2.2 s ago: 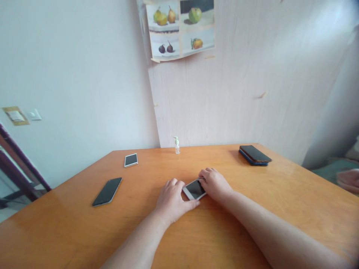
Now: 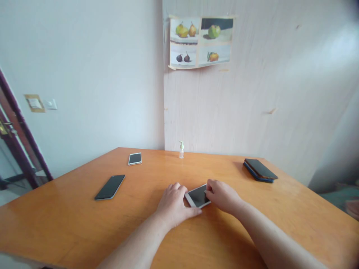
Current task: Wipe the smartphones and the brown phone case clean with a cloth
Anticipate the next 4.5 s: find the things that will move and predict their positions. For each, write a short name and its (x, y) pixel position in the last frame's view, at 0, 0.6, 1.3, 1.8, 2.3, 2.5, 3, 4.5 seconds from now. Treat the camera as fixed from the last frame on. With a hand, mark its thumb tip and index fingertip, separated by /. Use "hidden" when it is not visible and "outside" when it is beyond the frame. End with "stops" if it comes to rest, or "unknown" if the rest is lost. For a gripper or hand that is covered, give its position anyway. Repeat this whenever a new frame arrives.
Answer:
right hand: (210, 193)/(209, 195) (211, 197)/(211, 198) (214, 201)/(215, 201) (210, 193)/(208, 195) (207, 194)/(204, 197) (209, 194)/(207, 199) (206, 195)/(207, 199) (206, 194)/(204, 197)

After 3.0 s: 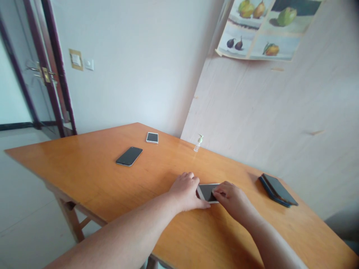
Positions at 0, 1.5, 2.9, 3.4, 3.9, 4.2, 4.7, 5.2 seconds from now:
right hand: (217, 193)/(217, 198) (218, 192)/(214, 194) (218, 192)/(215, 192) (222, 189)/(220, 189) (226, 187)/(224, 190) (217, 190)/(214, 192) (216, 191)/(211, 192) (218, 190)/(214, 191)

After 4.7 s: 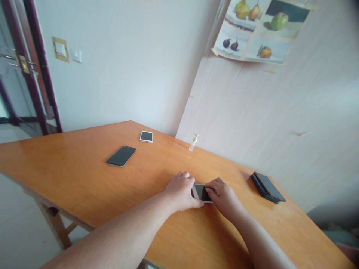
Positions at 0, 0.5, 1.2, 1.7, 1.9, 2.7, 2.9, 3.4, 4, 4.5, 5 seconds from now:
small gray cloth: hidden hidden (211, 193) (212, 193) (218, 190) (209, 193) (215, 194) (215, 194) hidden hidden hidden
right hand: (211, 190)/(206, 191) (213, 190)/(209, 190) (212, 195)/(209, 195) (212, 194)/(209, 194) (215, 191)/(213, 192) (208, 194)/(207, 195) (213, 194)/(212, 197) (212, 195)/(211, 198) (211, 192)/(210, 195) stops

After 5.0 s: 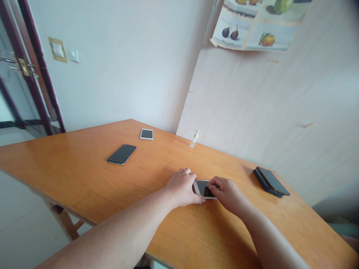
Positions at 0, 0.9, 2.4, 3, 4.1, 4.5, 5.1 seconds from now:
white smartphone: (206, 189) (206, 189) (209, 189) (209, 188) (207, 188) (211, 188) (203, 174)
left hand: (204, 202)/(194, 186) (205, 203)/(195, 186) (206, 204)/(196, 186) (205, 202)/(195, 186) (203, 200)/(196, 185) (203, 199)/(196, 185) (203, 184)/(193, 174)
right hand: (210, 188)/(209, 190) (210, 188)/(208, 191) (222, 191)/(221, 193) (218, 188)/(216, 188) (217, 185)/(215, 186) (227, 180)/(226, 182) (206, 179)/(207, 183)

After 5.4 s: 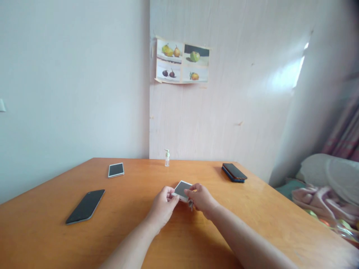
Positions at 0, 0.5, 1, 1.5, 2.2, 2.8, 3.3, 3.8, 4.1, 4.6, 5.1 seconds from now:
white smartphone: (183, 190) (185, 191) (190, 193) (197, 191) (242, 192) (245, 191) (239, 186) (247, 192) stops
small gray cloth: (191, 205) hidden hidden hidden hidden (254, 199) (246, 193) (191, 191) (189, 197) stops
left hand: (179, 196)/(177, 194) (176, 202)/(178, 194) (178, 212)/(185, 200) (182, 215)/(187, 208) (184, 213)/(185, 210) (184, 213)/(185, 210) (185, 213)/(185, 209) (182, 211)/(182, 207) (173, 201)/(172, 195) (154, 182)/(146, 179) (132, 174)/(123, 170)
right hand: (185, 190)/(189, 191) (179, 202)/(188, 192) (183, 207)/(191, 201) (195, 205)/(198, 201) (245, 205)/(244, 201) (249, 203)/(247, 195) (238, 193)/(237, 186) (186, 190)/(186, 195) (184, 197)/(184, 202) (183, 199)/(184, 204) (182, 199)/(183, 205)

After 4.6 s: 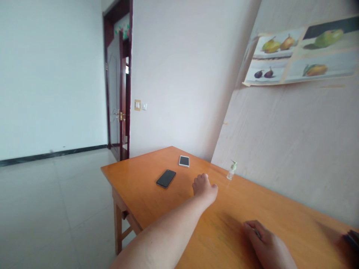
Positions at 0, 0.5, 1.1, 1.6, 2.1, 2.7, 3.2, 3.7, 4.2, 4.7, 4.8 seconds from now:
white smartphone: (184, 161) (184, 161) (189, 158) (232, 177) (261, 232) (260, 235) (256, 231) (254, 232) (253, 233) (258, 234) (258, 235)
small gray cloth: (257, 232) (255, 233) (256, 232) hidden hidden hidden (265, 225) (257, 227) (248, 224) (258, 224) (261, 225)
left hand: (214, 186)/(207, 179) (195, 168)/(190, 161) (193, 162)/(185, 158) (221, 178)/(215, 179) (249, 243)/(241, 217) (246, 250)/(246, 223) (243, 247)/(238, 219) (242, 245)/(241, 219) (243, 245)/(243, 218) (245, 249)/(234, 222) (243, 247)/(233, 225)
right hand: (246, 227)/(244, 232) (245, 226)/(244, 233) (247, 222)/(244, 231) (261, 215)/(257, 224) (288, 217)/(278, 219) (271, 226)/(265, 221) (269, 230)/(263, 229) (261, 232)/(251, 227) (251, 227)/(245, 222) (264, 228)/(263, 229) (267, 229)/(266, 229)

